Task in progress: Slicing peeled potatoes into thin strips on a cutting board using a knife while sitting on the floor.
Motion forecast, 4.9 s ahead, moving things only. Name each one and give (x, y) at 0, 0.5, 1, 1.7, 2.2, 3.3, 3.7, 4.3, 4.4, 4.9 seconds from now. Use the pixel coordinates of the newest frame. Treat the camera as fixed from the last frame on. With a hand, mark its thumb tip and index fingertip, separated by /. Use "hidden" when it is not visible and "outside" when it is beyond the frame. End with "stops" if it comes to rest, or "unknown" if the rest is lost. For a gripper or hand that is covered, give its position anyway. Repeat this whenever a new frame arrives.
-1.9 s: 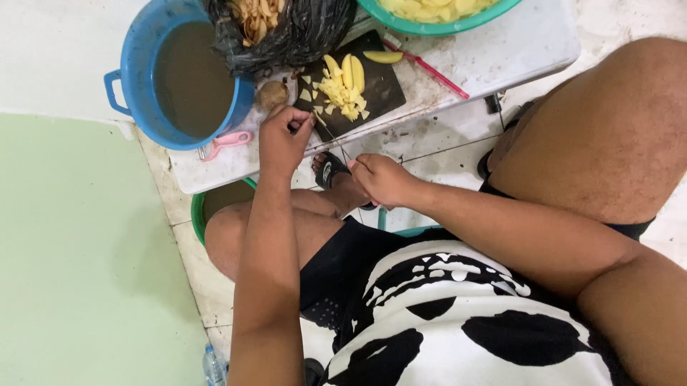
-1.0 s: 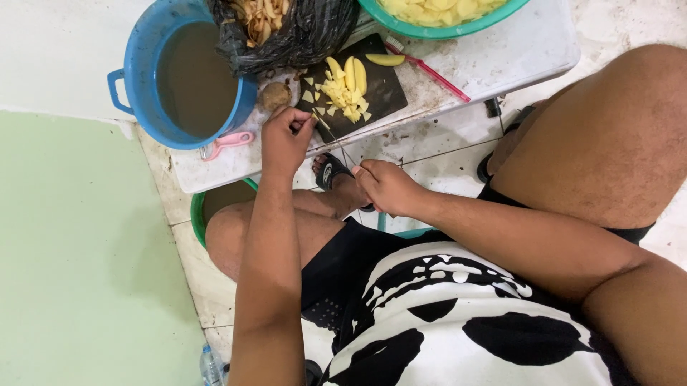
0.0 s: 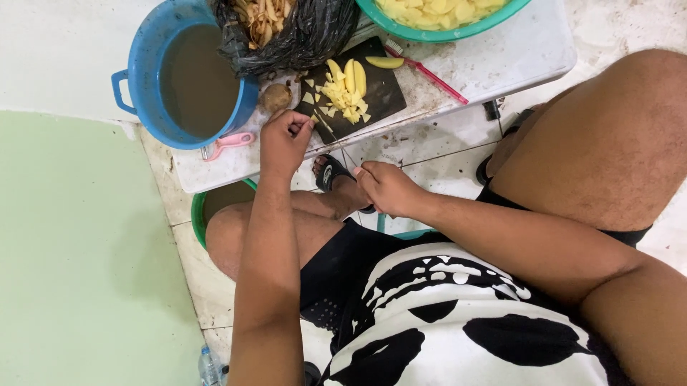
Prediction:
kitchen knife: (343, 150) (343, 154) (343, 150) (338, 147) (342, 153) (345, 154) (341, 153) (348, 147) (350, 143) (352, 138)
small peeled potato piece: (311, 119) (314, 121) (313, 120) (311, 119) (313, 119) (315, 119) (312, 118) (315, 110) (318, 111) (324, 105)
left hand: (311, 126)/(307, 126) (311, 127)/(310, 127) (312, 126)/(309, 126) (311, 126)/(309, 125) (311, 127)/(310, 126) (312, 127)/(310, 126) (310, 128)/(309, 127) (311, 116)/(309, 117) (314, 121)/(312, 121) (319, 114)/(319, 116)
right hand: (366, 174)/(362, 193) (361, 175)/(362, 195) (360, 172)/(359, 190) (357, 165)/(356, 184) (363, 175)/(362, 194) (364, 174)/(360, 191) (361, 172)/(359, 193) (371, 165)/(367, 180) (372, 162)/(368, 179) (370, 153)/(373, 176)

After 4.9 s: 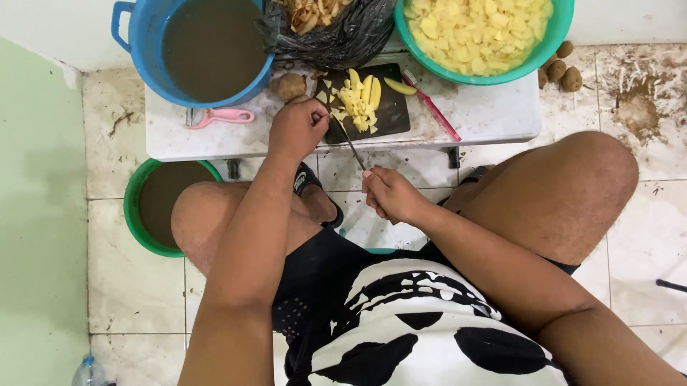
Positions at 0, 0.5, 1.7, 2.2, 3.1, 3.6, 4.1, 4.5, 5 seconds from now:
kitchen knife: (355, 153) (353, 151) (414, 133) (402, 126) (407, 129) (410, 122) (411, 120) (412, 119) (405, 123)
left hand: (324, 122)/(323, 123) (324, 122)/(326, 122) (355, 101)/(351, 87) (357, 87)/(340, 86) (354, 82)/(345, 83) (353, 84)/(357, 75) (354, 93)/(350, 86) (358, 96)/(349, 90) (346, 67)/(343, 67)
right hand: (370, 172)/(365, 194) (366, 173)/(360, 192) (427, 170)/(433, 161) (416, 167)/(422, 165) (416, 161)/(417, 157) (418, 158)/(419, 155) (420, 156)/(420, 154) (421, 155)/(420, 154) (415, 159)/(414, 158)

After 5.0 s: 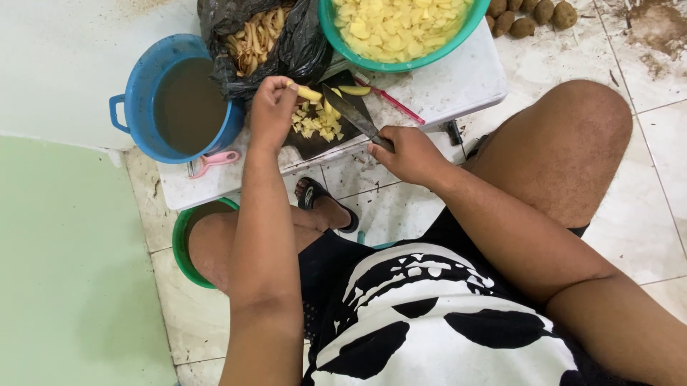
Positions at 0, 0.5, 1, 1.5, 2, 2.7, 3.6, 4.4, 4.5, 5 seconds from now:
kitchen knife: (357, 118) (354, 123) (355, 123) (354, 123) (349, 122) (349, 121) (350, 117) (350, 123) (350, 120) (323, 167)
peeled potato wedge: (307, 93) (306, 100) (295, 107) hidden hidden hidden hidden hidden hidden (279, 144)
left hand: (292, 86)/(292, 87) (293, 98)/(293, 97) (281, 103)/(280, 102) (289, 128)/(286, 126) (288, 124)/(284, 106) (295, 121)/(293, 101) (294, 136)/(293, 122) (297, 134)/(292, 121) (299, 135)/(293, 118) (287, 151)/(274, 128)
right hand: (375, 147)/(379, 147) (374, 151)/(377, 153) (373, 150)/(379, 149) (373, 150)/(378, 152) (368, 152)/(375, 155) (367, 150)/(372, 154) (369, 148)/(374, 152) (370, 154)/(374, 157) (371, 150)/(374, 154) (346, 185)/(343, 198)

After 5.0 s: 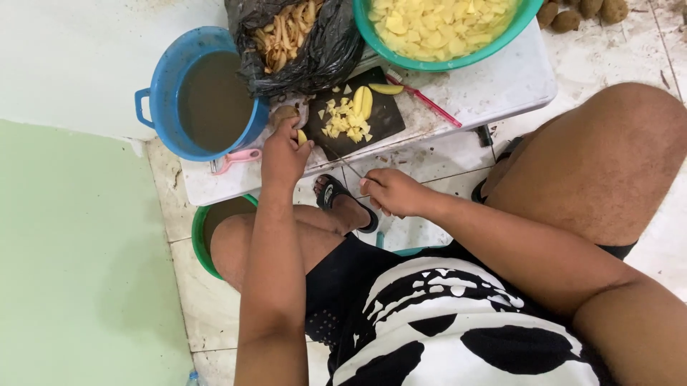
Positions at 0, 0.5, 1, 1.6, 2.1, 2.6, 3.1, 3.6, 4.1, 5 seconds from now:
peeled potato wedge: (302, 137) (312, 136) (312, 136) (317, 136) (315, 135) (316, 134) (315, 133) (313, 135) (316, 134) (320, 137)
left hand: (310, 145)/(296, 121) (318, 139)/(313, 128) (314, 134)/(313, 131) (312, 139)/(310, 132) (313, 139)/(310, 132) (316, 138)/(313, 131) (312, 140)/(311, 133) (311, 139)/(312, 130) (315, 141)/(314, 131) (319, 141)/(319, 139)

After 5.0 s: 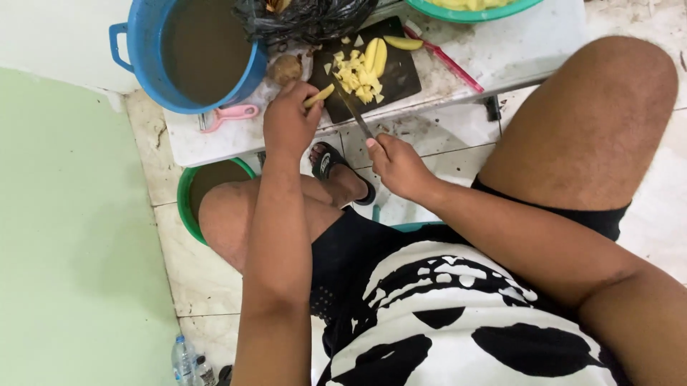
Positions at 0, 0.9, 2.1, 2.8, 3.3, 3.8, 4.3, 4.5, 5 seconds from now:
kitchen knife: (359, 118) (346, 124) (347, 123) (344, 125) (350, 124) (344, 126) (340, 118) (347, 122) (343, 124)
left hand: (319, 100)/(319, 98) (316, 99)/(315, 85) (316, 97)/(315, 83) (316, 97)/(316, 84) (316, 97)/(315, 83) (315, 96)/(315, 84) (314, 94)/(313, 81) (311, 94)/(311, 80) (311, 94)/(309, 90)
right hand: (373, 138)/(377, 163) (361, 148)/(366, 173) (366, 149)/(358, 169) (364, 149)/(360, 173) (368, 147)/(362, 169) (365, 150)/(359, 171) (359, 144)/(354, 163) (367, 146)/(360, 168) (364, 149)/(357, 169)

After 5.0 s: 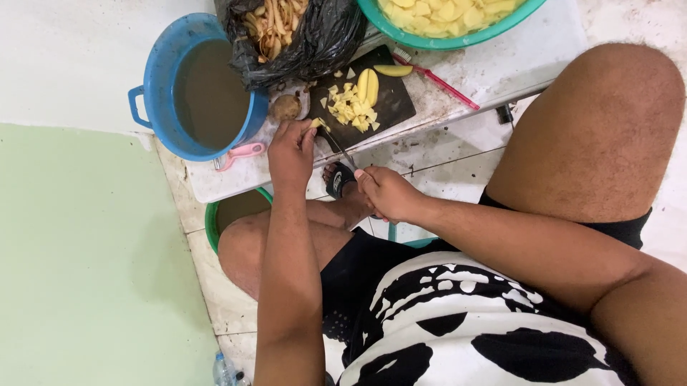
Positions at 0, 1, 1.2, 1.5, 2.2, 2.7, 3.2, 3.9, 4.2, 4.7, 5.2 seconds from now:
kitchen knife: (343, 153) (342, 150) (341, 153) (338, 149) (340, 148) (335, 145) (340, 143) (336, 147) (332, 141) (339, 150) (333, 142)
right hand: (365, 175)/(360, 194) (367, 175)/(359, 192) (364, 176)/(358, 194) (359, 174)/(355, 189) (360, 171)/(356, 189) (355, 166)/(352, 187) (359, 164)/(355, 183) (355, 166)/(351, 187) (352, 161)/(346, 179) (359, 170)/(353, 189) (354, 165)/(347, 182)

